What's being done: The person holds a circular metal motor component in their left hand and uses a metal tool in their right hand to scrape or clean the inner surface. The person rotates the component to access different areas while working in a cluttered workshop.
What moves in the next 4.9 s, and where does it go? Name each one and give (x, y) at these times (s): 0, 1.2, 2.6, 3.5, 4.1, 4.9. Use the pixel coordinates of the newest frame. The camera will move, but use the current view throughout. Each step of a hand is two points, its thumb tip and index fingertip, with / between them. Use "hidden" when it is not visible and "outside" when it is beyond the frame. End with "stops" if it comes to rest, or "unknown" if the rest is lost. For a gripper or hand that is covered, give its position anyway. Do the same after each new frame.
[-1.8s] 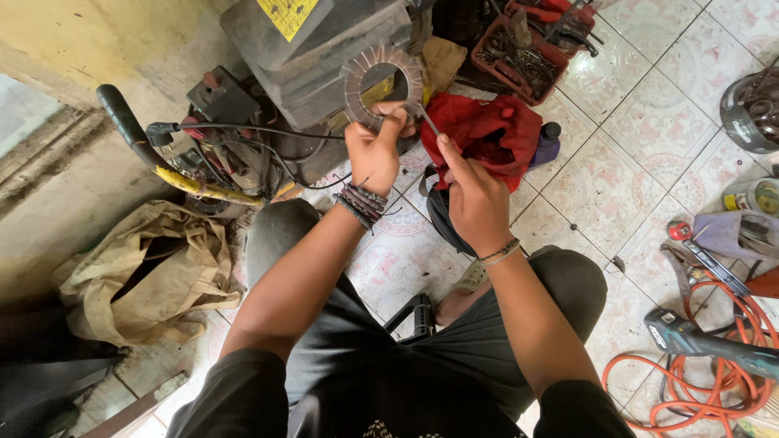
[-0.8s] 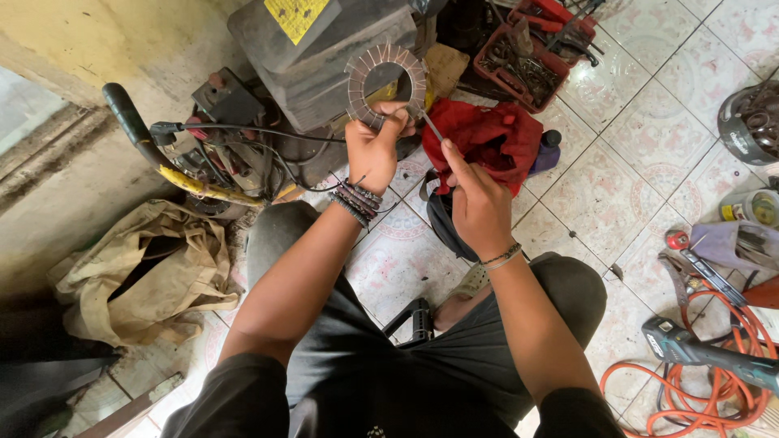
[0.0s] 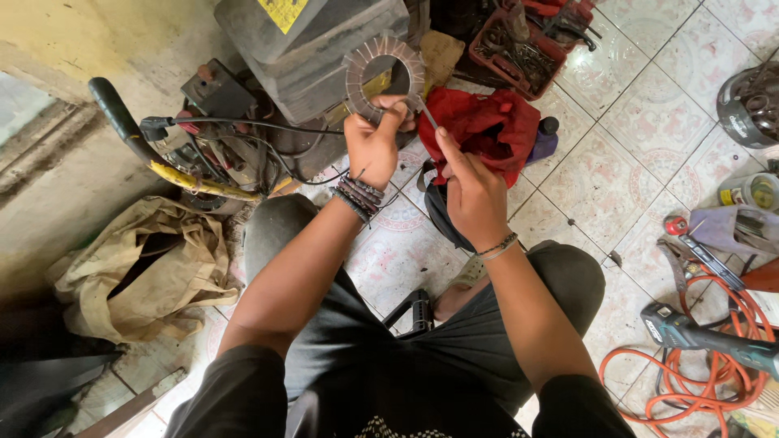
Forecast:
grooved metal clutch plate ring: (383, 77) (384, 73) (386, 76) (403, 82) stops
thin metal hacksaw blade: (433, 122) (438, 127) (436, 121) (458, 118) (437, 124) (451, 114)
left hand: (402, 105)/(408, 101) (400, 101)/(407, 97) (404, 102)/(411, 99) (414, 112)/(421, 108) stops
right hand: (457, 167)/(435, 129) (462, 168)/(441, 133) (460, 167)/(439, 130) (481, 161)/(463, 128) (464, 160)/(443, 130) (469, 158)/(456, 122)

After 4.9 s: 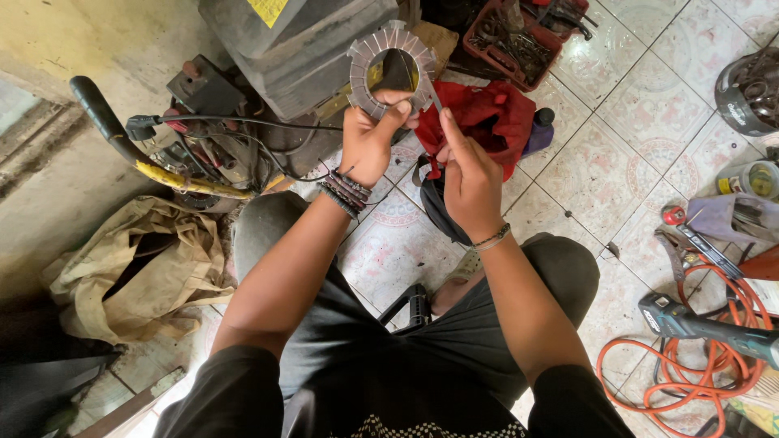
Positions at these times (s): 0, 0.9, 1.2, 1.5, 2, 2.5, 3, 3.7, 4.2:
grooved metal clutch plate ring: (391, 71) (391, 72) (387, 73) (398, 81) (405, 86) (370, 61) (380, 67) (384, 76) (380, 70)
left hand: (408, 105)/(414, 98) (408, 104)/(413, 97) (406, 104)/(412, 100) (413, 109)/(420, 104) (418, 115)/(423, 111) (387, 90)/(394, 88) (397, 97)/(402, 92) (402, 103)/(408, 99) (396, 98)/(402, 95)
right hand: (459, 151)/(444, 115) (453, 152)/(434, 114) (454, 155)/(434, 116) (448, 151)/(429, 111) (451, 150)/(434, 111) (463, 155)/(445, 118) (455, 162)/(435, 126) (452, 160)/(430, 123) (461, 155)/(443, 121)

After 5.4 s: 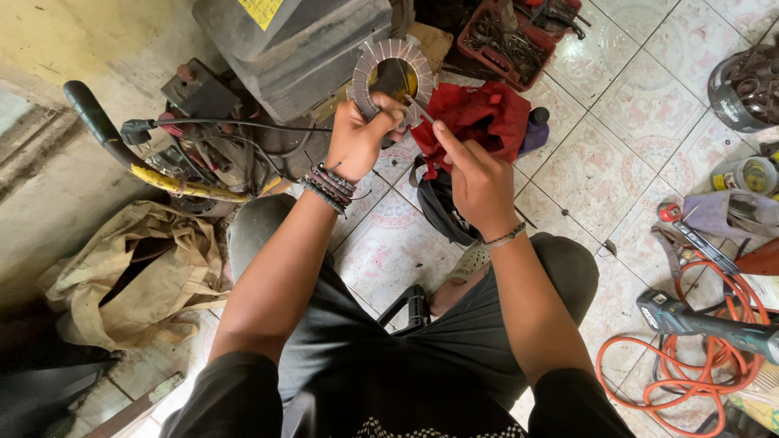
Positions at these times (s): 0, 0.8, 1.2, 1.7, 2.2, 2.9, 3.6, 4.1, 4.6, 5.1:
grooved metal clutch plate ring: (392, 80) (364, 69) (385, 85) (366, 74) (379, 88) (364, 78) (380, 99) (377, 99) (378, 103) (390, 93)
thin metal hacksaw blade: (428, 117) (435, 121) (428, 124) (431, 125) (432, 129) (432, 133) (430, 131) (428, 131) (427, 133) (471, 113)
left hand: (401, 116)/(407, 111) (366, 104)/(373, 111) (382, 117)/(391, 124) (365, 108)/(374, 114) (371, 119)/(379, 128) (358, 108)/(365, 119) (372, 128)/(375, 143) (365, 127)/(371, 142) (368, 130)/(368, 146) (389, 122)/(394, 131)
right hand: (463, 154)/(437, 123) (469, 154)/(447, 131) (466, 155)/(440, 134) (472, 160)/(443, 134) (473, 160)/(445, 137) (473, 164)/(442, 142) (475, 159)/(442, 139) (474, 159)/(440, 139) (472, 159)/(438, 139) (482, 149)/(479, 118)

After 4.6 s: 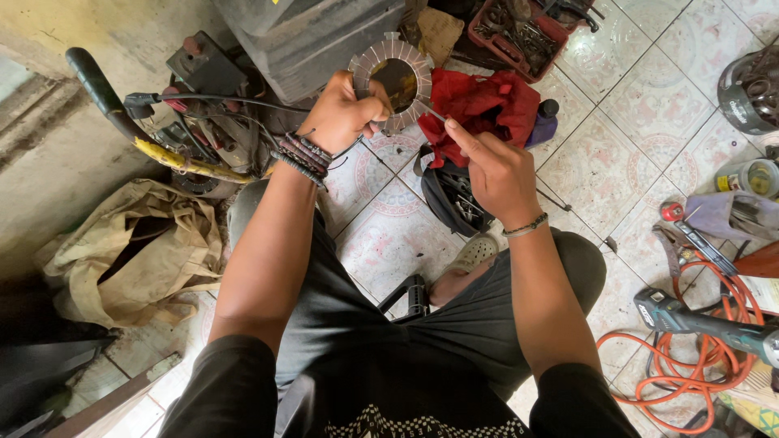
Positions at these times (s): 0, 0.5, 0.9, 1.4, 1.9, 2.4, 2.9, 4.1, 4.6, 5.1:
grooved metal clutch plate ring: (392, 83) (404, 73) (418, 76) (438, 105) (460, 84) (422, 52) (421, 54) (403, 47) (391, 42) (453, 78)
thin metal hacksaw blade: (439, 117) (486, 97) (499, 118) (505, 118) (498, 123) (459, 83) (445, 92) (447, 100) (450, 100) (508, 103)
left hand: (380, 111)/(380, 128) (402, 104)/(406, 113) (421, 109)/(429, 112) (431, 133)/(436, 139) (457, 126)/(455, 127) (429, 87)/(436, 93) (426, 90)/(431, 94) (405, 83)/(409, 89) (395, 78)/(401, 83) (457, 115)/(464, 106)
right hand: (483, 146)/(451, 123) (495, 136)/(494, 103) (485, 130)/(505, 91) (490, 124)/(526, 82) (489, 113)/(533, 81) (476, 130)/(469, 89) (473, 136)/(451, 101) (479, 143)/(456, 110) (478, 141)/(457, 109) (492, 117)/(529, 79)

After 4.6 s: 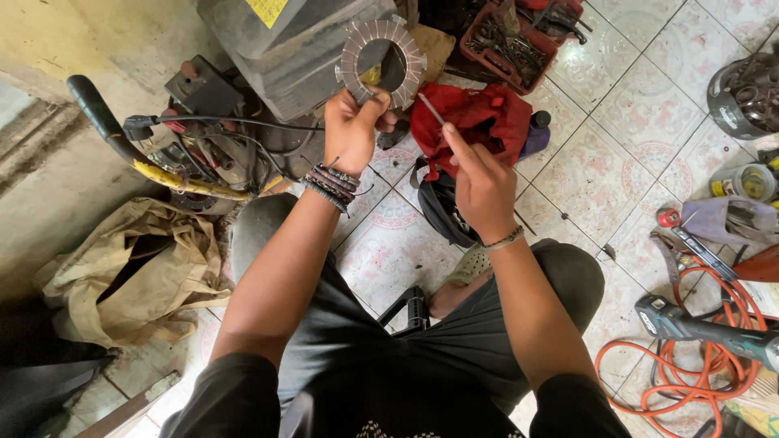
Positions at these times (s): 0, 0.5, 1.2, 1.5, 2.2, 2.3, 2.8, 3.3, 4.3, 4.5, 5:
grooved metal clutch plate ring: (381, 63) (443, 96) (436, 118) (402, 83) (399, 82) (394, 80) (398, 85) (365, 65) (383, 74) (382, 73) (386, 80)
thin metal hacksaw blade: (439, 118) (496, 120) (502, 117) (451, 107) (437, 108) stops
left hand: (386, 98)/(392, 102) (448, 131)/(454, 123) (439, 139)/(441, 148) (408, 103)/(419, 104) (405, 104)/(415, 104) (401, 100)/(413, 100) (408, 104)/(417, 107) (373, 80)/(386, 85) (388, 88)/(401, 92) (387, 89)/(401, 92) (411, 110)/(407, 98)
right hand: (469, 157)/(447, 126) (481, 133)/(516, 96) (492, 125)/(517, 89) (468, 145)/(457, 108) (462, 151)/(442, 115) (460, 152)/(439, 117) (462, 151)/(440, 117) (465, 162)/(439, 127) (459, 155)/(437, 122) stops

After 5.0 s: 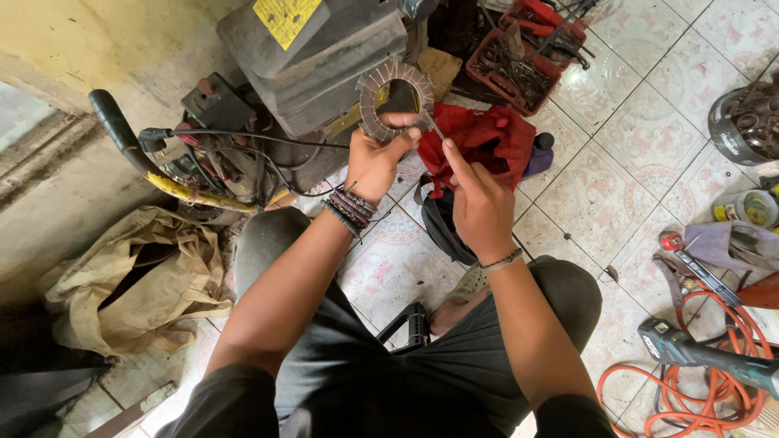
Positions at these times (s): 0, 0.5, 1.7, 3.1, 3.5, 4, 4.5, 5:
grooved metal clutch plate ring: (396, 101) (378, 100) (392, 107) (381, 90) (406, 110) (394, 105) (394, 105) (373, 93)
left hand: (419, 131)/(415, 118) (402, 124)/(401, 114) (412, 136)/(413, 124) (399, 118)/(400, 108) (425, 138)/(425, 127) (416, 132)/(420, 122) (419, 130)/(420, 121) (391, 116)/(394, 108)
right hand: (468, 176)/(446, 143) (453, 180)/(431, 148) (451, 178)/(431, 143) (461, 176)/(441, 145) (460, 173)/(439, 139) (455, 178)/(436, 143) (451, 177)/(432, 140) (456, 183)/(434, 148)

